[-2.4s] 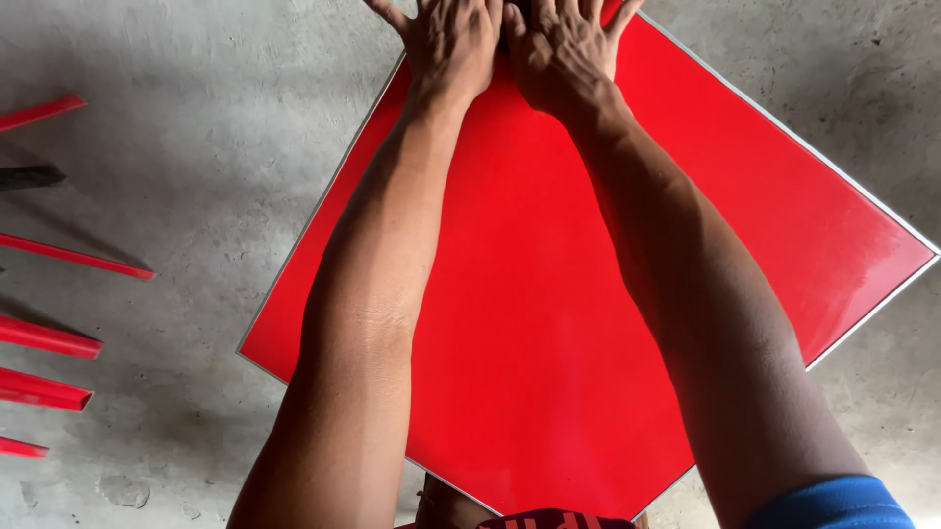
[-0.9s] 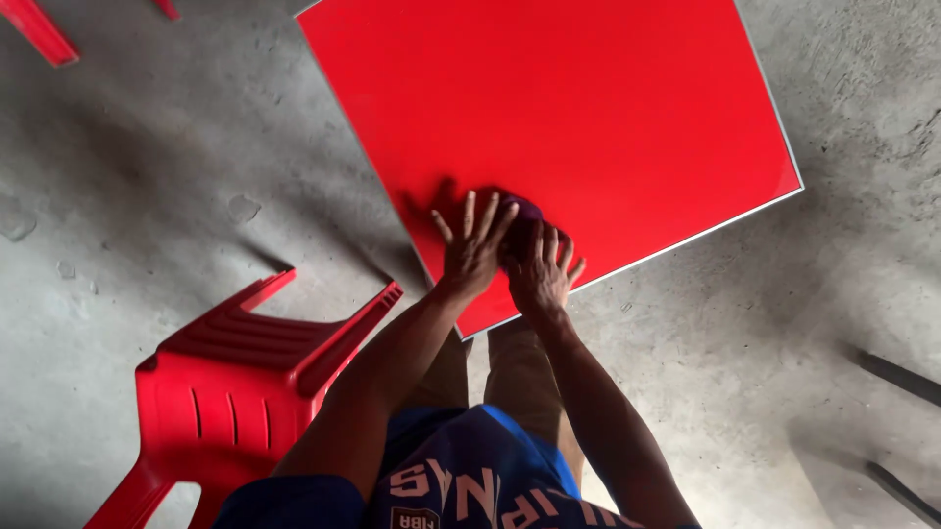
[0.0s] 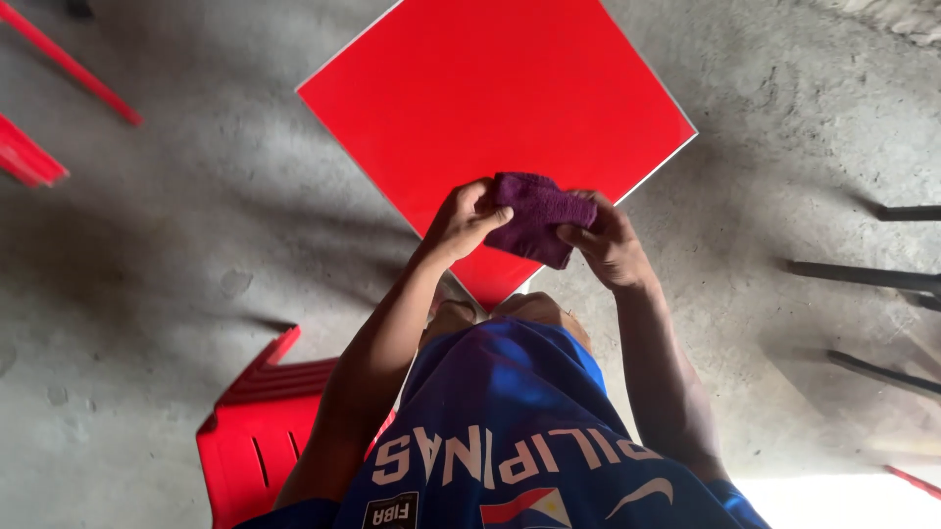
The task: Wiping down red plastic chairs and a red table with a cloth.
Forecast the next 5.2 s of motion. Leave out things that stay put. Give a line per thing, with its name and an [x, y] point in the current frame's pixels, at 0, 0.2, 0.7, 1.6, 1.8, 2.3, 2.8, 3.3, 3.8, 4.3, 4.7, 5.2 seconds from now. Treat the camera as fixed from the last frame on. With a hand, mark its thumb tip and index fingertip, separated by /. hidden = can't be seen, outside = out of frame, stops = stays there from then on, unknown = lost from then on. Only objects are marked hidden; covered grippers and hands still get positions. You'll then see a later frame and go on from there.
purple cloth: [537, 217] [555, 193] [596, 116] [551, 116] [551, 116] [551, 116] hidden hidden hidden hidden hidden hidden
left hand: [509, 211]/[494, 182] [523, 179]/[506, 131] [563, 110]/[538, 62] [597, 163]/[582, 117] [638, 176]/[623, 133] [709, 305]/[713, 268] [881, 440]/[863, 397] outside outside outside outside outside
right hand: [559, 232]/[558, 202] [605, 204]/[623, 159] [647, 107]/[662, 69] [718, 179]/[702, 155] [769, 211]/[753, 187] [771, 426]/[762, 402] outside/[878, 522] outside outside outside outside outside

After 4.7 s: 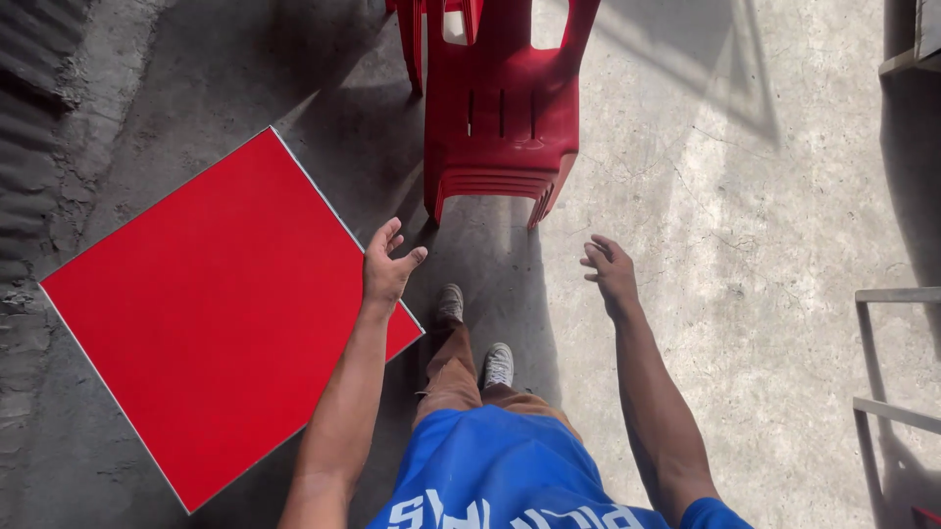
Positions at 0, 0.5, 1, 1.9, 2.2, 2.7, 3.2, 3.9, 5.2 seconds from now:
stack of red plastic chairs: [501, 106] [501, 106] [500, 130] [457, 137] [455, 124] [455, 124] hidden hidden hidden
left hand: [426, 250]/[397, 220] [423, 146]/[398, 137] [416, 138]/[410, 133] [387, 176]/[373, 161] [410, 149]/[404, 124] [620, 208]/[634, 151] outside outside outside
right hand: [589, 252]/[592, 242] [560, 153]/[573, 151] [544, 134]/[557, 135] [505, 177]/[531, 171] [564, 173]/[580, 167] [732, 409]/[757, 410] outside outside outside

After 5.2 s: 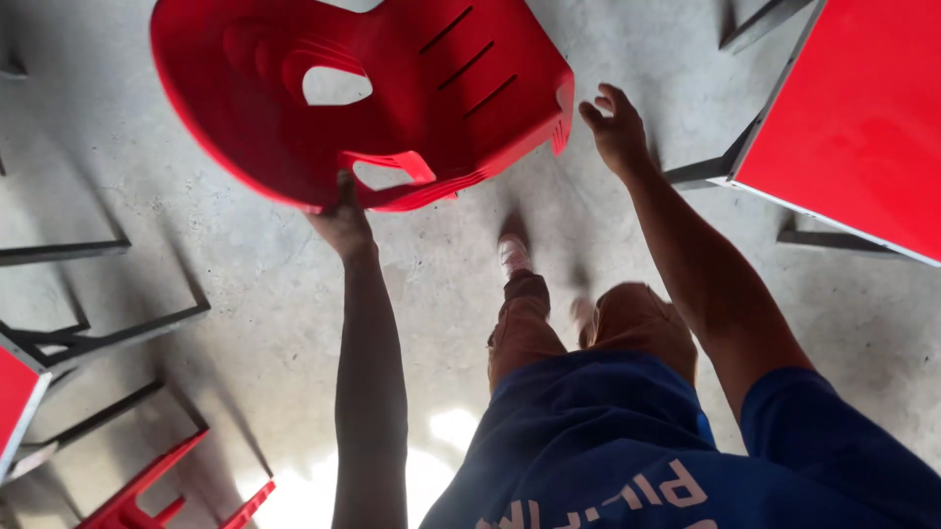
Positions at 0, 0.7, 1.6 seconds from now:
stack of red plastic chairs: [390, 96] [401, 11] outside
left hand: [346, 174]/[329, 172] [330, 215]/[312, 202] [438, 48]/outside
right hand: [579, 114]/[601, 90] [525, 50]/[530, 60] [682, 65]/[677, 83]

